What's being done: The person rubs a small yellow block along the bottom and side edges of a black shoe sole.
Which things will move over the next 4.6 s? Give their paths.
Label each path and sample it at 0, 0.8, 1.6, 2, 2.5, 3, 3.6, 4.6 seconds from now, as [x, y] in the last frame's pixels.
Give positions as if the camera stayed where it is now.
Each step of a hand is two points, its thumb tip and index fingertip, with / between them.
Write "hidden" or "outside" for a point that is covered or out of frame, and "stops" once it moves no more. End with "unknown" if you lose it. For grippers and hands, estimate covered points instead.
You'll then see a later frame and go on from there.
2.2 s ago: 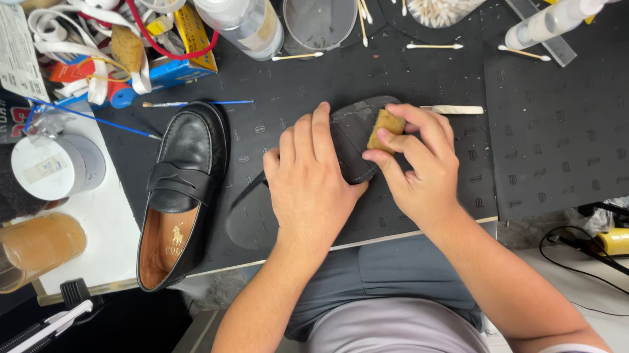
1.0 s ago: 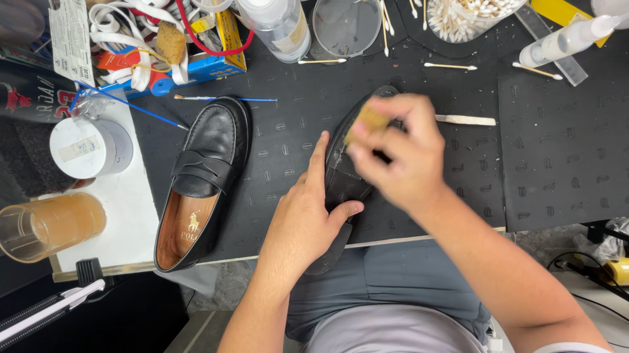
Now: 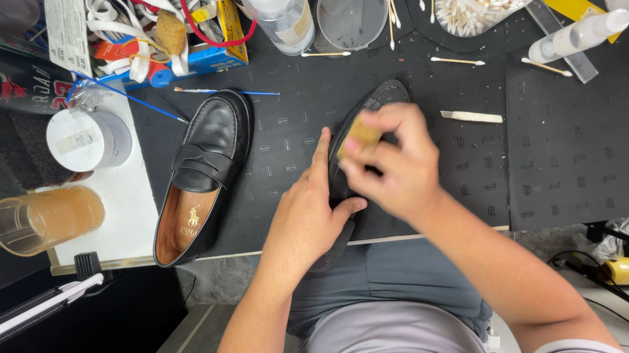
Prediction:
small yellow rubber block: [360, 139] [354, 161] [393, 84] [391, 89] [363, 115] [395, 85] [407, 76] [389, 96]
black loafer with worn sole: [346, 178] [351, 181] [352, 148] [345, 150] [344, 153] stops
left hand: [363, 207]/[318, 130] [362, 203]/[323, 123] [359, 181]/[332, 88] [348, 184]/[310, 117] [350, 184]/[318, 120] [352, 187]/[320, 124] stops
right hand: [348, 161]/[354, 145] [347, 182]/[346, 168] [382, 106]/[393, 87] [374, 104]/[388, 86] [354, 135]/[358, 119] [378, 98]/[390, 85] [379, 99]/[395, 90] [374, 112]/[386, 95]

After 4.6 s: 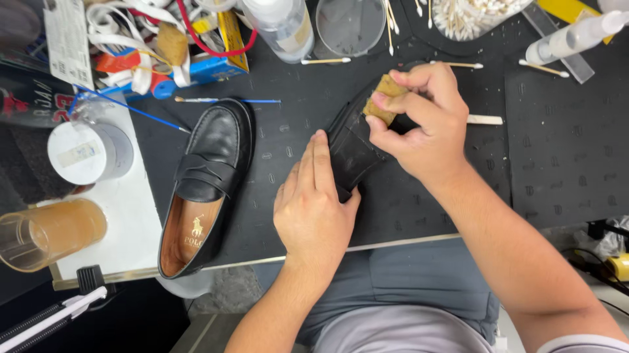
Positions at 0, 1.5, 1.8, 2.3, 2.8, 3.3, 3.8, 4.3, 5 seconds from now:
small yellow rubber block: [384, 99] [395, 84] [371, 111] [467, 81] [428, 153] [425, 158] [432, 153] [422, 153] [423, 152]
black loafer with worn sole: [346, 160] [345, 156] [343, 159] [363, 161] [365, 170] stops
left hand: [350, 191]/[318, 132] [348, 187]/[316, 130] [347, 185]/[318, 129] [362, 194]/[343, 126] [410, 185]/[406, 138] [414, 146]/[407, 147] [425, 151]/[420, 145] [384, 59]/[375, 54] [426, 141]/[415, 130]
right hand: [370, 116]/[381, 99] [381, 99]/[393, 84] [360, 131]/[366, 110] [471, 95]/[470, 82] [458, 151]/[425, 140] [429, 163]/[412, 146] [428, 164]/[411, 148] [445, 153]/[413, 136] [433, 169]/[407, 140]

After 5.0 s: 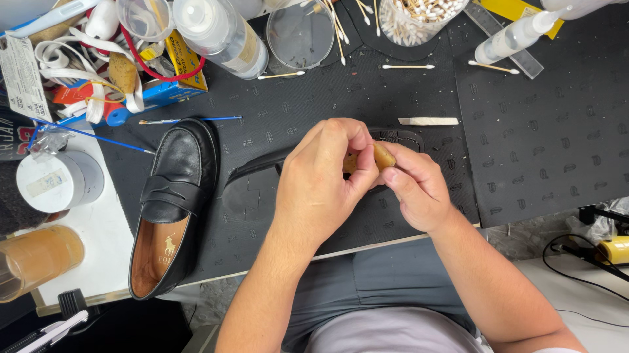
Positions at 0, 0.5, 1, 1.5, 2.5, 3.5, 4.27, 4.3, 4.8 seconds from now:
small yellow rubber block: [375, 158] [379, 166] [378, 156] [372, 158] [419, 143] [411, 156] [404, 162] [408, 169] [404, 167]
black loafer with worn sole: [322, 178] [322, 178] [322, 178] [322, 178] [322, 172] [317, 151] stops
left hand: [371, 148]/[355, 140] [366, 149]/[353, 147] [357, 168]/[348, 152] [358, 163]/[347, 155] [335, 211]/[307, 135] [388, 150]/[381, 142] [362, 120]/[357, 121] stops
right hand: [391, 173]/[367, 146] [398, 163]/[371, 155] [403, 155]/[375, 144] [374, 176]/[366, 155] [420, 156]/[430, 134] [411, 159]/[404, 135] [401, 142]/[408, 142] [404, 149]/[410, 150] [398, 149]/[406, 149]

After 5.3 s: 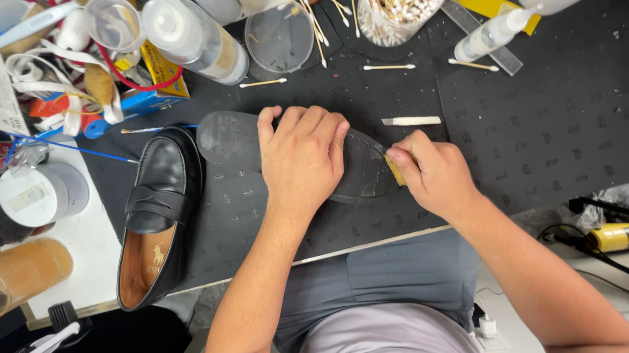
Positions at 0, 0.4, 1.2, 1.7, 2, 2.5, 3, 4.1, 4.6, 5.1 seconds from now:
small yellow rubber block: [396, 169] [393, 162] [376, 138] [379, 137] [386, 144] [380, 146] [375, 144] [360, 124] [361, 126] [402, 155]
right hand: [389, 151]/[398, 149] [389, 142]/[399, 143] [371, 119]/[383, 120] [378, 111]/[389, 118] [385, 120]/[397, 128] [384, 122]/[393, 130] [372, 126]/[387, 130] [357, 107]/[378, 117] [358, 112]/[378, 121] [406, 160]/[411, 149]

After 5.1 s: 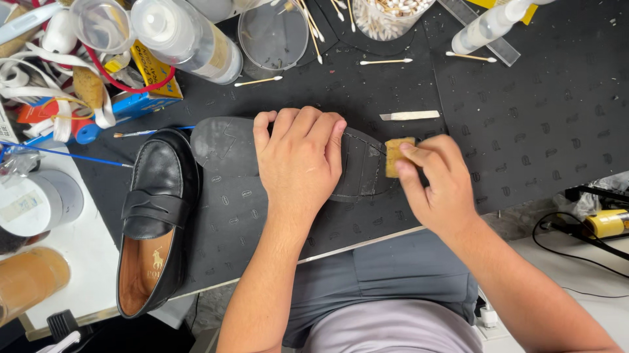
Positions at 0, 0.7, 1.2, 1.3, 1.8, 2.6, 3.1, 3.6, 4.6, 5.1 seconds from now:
small yellow rubber block: [397, 156] [410, 152] [364, 119] [359, 109] [354, 118] [359, 116] [335, 143] [335, 122] [395, 133] [383, 146]
black loafer with worn sole: [295, 157] [295, 162] [301, 176] [300, 173] [312, 188] [314, 191] [310, 193] [308, 192] [300, 183] [300, 176]
left hand: [341, 119]/[339, 121] [322, 209]/[355, 126] [327, 203]/[286, 126] [326, 201]/[280, 126] [340, 199]/[286, 142] [340, 200]/[288, 145] [342, 203]/[287, 146] [342, 203]/[284, 148] [313, 210]/[283, 137] [360, 194]/[316, 106]
right hand: [401, 161]/[406, 151] [399, 177]/[413, 145] [344, 140]/[366, 111] [339, 127]/[359, 102] [343, 134]/[352, 113] [347, 123]/[361, 115] [326, 160]/[343, 146] [325, 136]/[343, 129] [386, 151]/[395, 111] [371, 153]/[387, 140]

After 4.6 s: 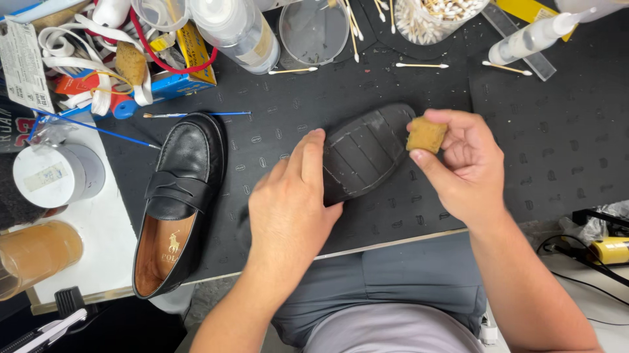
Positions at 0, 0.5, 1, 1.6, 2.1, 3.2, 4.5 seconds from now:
small yellow rubber block: [426, 135] [411, 148] [399, 136] [397, 120] [393, 120] [383, 154] [385, 143]
left hand: [335, 206]/[315, 131] [384, 194]/[351, 103] [380, 180]/[354, 111] [380, 176]/[357, 111] [382, 179]/[360, 113] [371, 212]/[367, 140] [373, 210]/[369, 139]
right hand: [414, 153]/[429, 113] [398, 154]/[415, 142] [393, 140]/[403, 131] [388, 122]/[399, 120] [389, 126]/[397, 109] [383, 168]/[391, 153] [384, 155]/[392, 140]

